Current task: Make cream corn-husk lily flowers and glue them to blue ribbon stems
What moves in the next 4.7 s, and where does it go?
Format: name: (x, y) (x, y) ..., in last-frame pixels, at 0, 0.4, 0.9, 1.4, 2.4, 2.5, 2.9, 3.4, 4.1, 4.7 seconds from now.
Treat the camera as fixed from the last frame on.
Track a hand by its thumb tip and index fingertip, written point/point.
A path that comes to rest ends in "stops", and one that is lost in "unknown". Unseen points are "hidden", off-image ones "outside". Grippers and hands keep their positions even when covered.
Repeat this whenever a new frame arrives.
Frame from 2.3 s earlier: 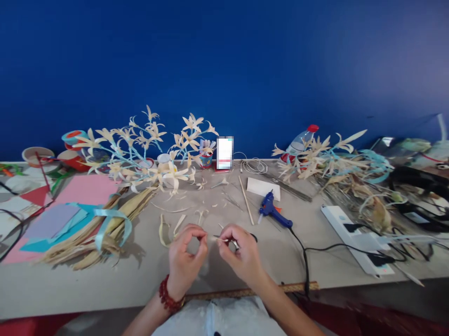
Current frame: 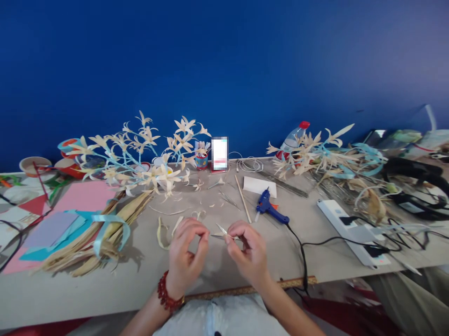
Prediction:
left hand: (208, 236)/(213, 238) (212, 239)/(220, 240) (208, 242)/(215, 246) (211, 242)/(217, 247) (209, 241)/(213, 247) (209, 242)/(214, 248) (206, 240)/(211, 245) stops
right hand: (228, 237)/(229, 243) (224, 239)/(220, 238) (236, 230)/(233, 232) (225, 237)/(222, 242) (223, 241)/(220, 242) (221, 239)/(220, 245) (229, 237)/(225, 233) (234, 230)/(232, 232) (232, 235)/(228, 233) (227, 238)/(226, 244)

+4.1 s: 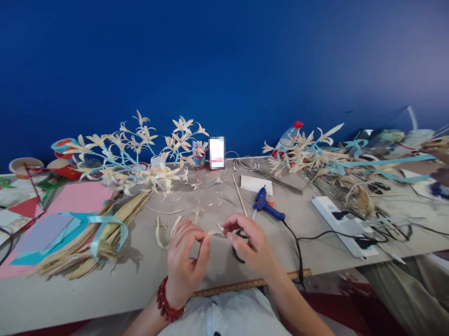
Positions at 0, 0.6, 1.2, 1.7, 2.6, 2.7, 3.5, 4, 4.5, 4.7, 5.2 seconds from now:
small cream corn-husk petal piece: (213, 233) (214, 236) (205, 236) (199, 231) (209, 248) (213, 249) (209, 243) (209, 243) (209, 243) (205, 240) (211, 248)
left hand: (204, 239)/(209, 244) (204, 236)/(208, 242) (202, 234)/(206, 242) (200, 232)/(206, 234) (201, 252)/(206, 259) (204, 252)/(208, 259) (202, 246)/(205, 254) (201, 246)/(205, 254) (203, 245)/(206, 253) (199, 245)/(202, 251) (207, 246)/(207, 255)
right hand: (230, 232)/(226, 230) (226, 234)/(224, 240) (230, 233)/(228, 240) (229, 234)/(227, 241) (226, 246)/(223, 248) (219, 251)/(218, 252) (218, 242)/(218, 247) (223, 238)/(221, 242) (215, 243)/(215, 248) (227, 236)/(222, 236) (214, 247)/(215, 250)

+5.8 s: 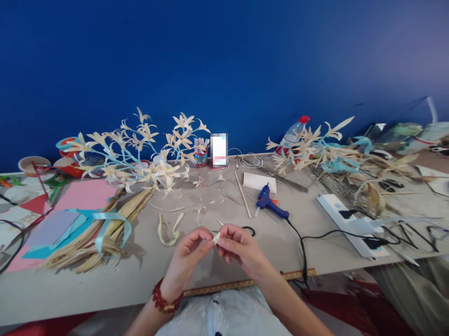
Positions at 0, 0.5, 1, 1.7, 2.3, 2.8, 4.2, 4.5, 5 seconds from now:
small cream corn-husk petal piece: (216, 238) (208, 230) (212, 227) (218, 224) (218, 225) (218, 227) (222, 235) stops
black-handled scissors: (234, 232) (234, 235) (237, 245) (232, 251) (232, 251) (232, 252) (236, 258) (236, 257) (238, 251)
left hand: (212, 241)/(211, 245) (208, 234)/(209, 239) (208, 230)/(210, 232) (216, 230)/(220, 232) (217, 230)/(220, 234) (217, 232)/(219, 236) (220, 240)/(221, 244) (220, 241)/(221, 245) (219, 238)/(218, 241)
right hand: (218, 237)/(221, 242) (245, 241)/(243, 235) (254, 255)/(251, 250) (238, 268)/(237, 266) (236, 269)/(238, 268) (233, 268)/(240, 271) (245, 280)/(242, 277) (242, 279)/(243, 276) (241, 270)/(242, 268)

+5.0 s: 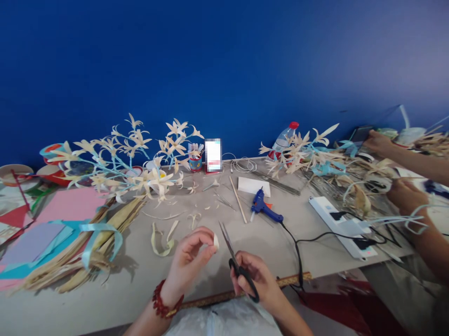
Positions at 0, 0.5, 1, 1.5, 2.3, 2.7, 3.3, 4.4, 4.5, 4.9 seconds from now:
small cream corn-husk petal piece: (216, 242) (217, 242) (217, 243) (215, 237) (209, 227) (206, 226) (207, 225) (221, 244) (221, 246) (218, 249)
black-handled scissors: (234, 259) (231, 266) (231, 265) (230, 261) (223, 257) (220, 256) (221, 256) (240, 221) (238, 219) (236, 233)
left hand: (214, 247)/(214, 250) (214, 248)/(217, 252) (215, 248)/(218, 252) (214, 242)/(215, 249) (208, 230)/(207, 231) (207, 229)/(206, 235) (207, 228)/(206, 233) (218, 245)/(217, 247) stops
right hand: (237, 280)/(238, 277) (235, 287)/(239, 285) (236, 288)/(240, 284) (232, 281)/(238, 280) (226, 278)/(229, 276) (222, 275)/(225, 274) (219, 271)/(227, 273) (230, 237)/(229, 227) (227, 241)/(227, 229) (222, 250)/(227, 235)

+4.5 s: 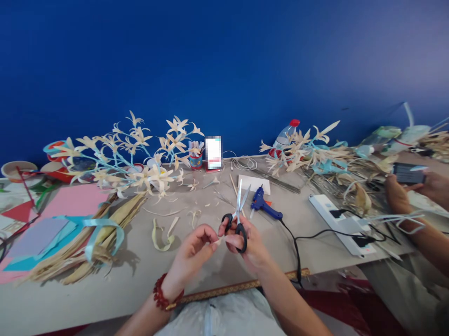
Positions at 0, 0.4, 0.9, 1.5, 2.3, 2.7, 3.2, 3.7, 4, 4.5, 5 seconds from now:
small cream corn-husk petal piece: (220, 241) (217, 243) (216, 242) (208, 229) (209, 233) (208, 232) (208, 231) (216, 247) (219, 251) (208, 227) (206, 224)
black-handled scissors: (237, 215) (235, 228) (241, 224) (226, 238) (227, 256) (227, 256) (234, 243) (235, 232) (235, 225) (224, 246) (219, 250)
left hand: (217, 242)/(216, 244) (218, 240)/(214, 244) (213, 243)/(215, 239) (210, 233)/(208, 235) (209, 235)/(206, 238) (210, 236)/(206, 238) (210, 234)/(208, 237) (212, 239)/(214, 240) (218, 249)/(215, 253) (210, 231)/(208, 233) (208, 228)/(206, 233)
right hand: (226, 235)/(226, 224) (221, 245)/(226, 230) (221, 241)/(228, 229) (221, 258)/(229, 251) (223, 274)/(235, 267) (223, 274)/(236, 268) (229, 262)/(236, 253) (219, 251)/(225, 237) (220, 246)/(223, 233) (221, 260)/(223, 259) (217, 271)/(221, 267)

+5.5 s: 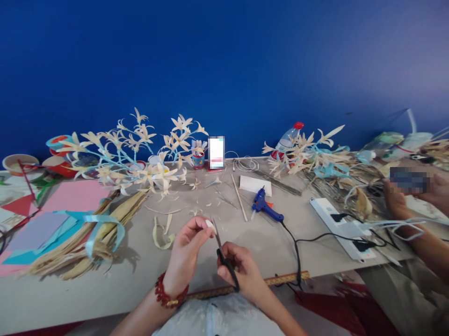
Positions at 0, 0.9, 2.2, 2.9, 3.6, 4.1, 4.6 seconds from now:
small cream corn-husk petal piece: (210, 225) (209, 224) (211, 228) (211, 227) (212, 229) (214, 233) (215, 235)
right hand: (220, 271)/(224, 268) (220, 269)/(228, 268) (220, 276)/(231, 271) stops

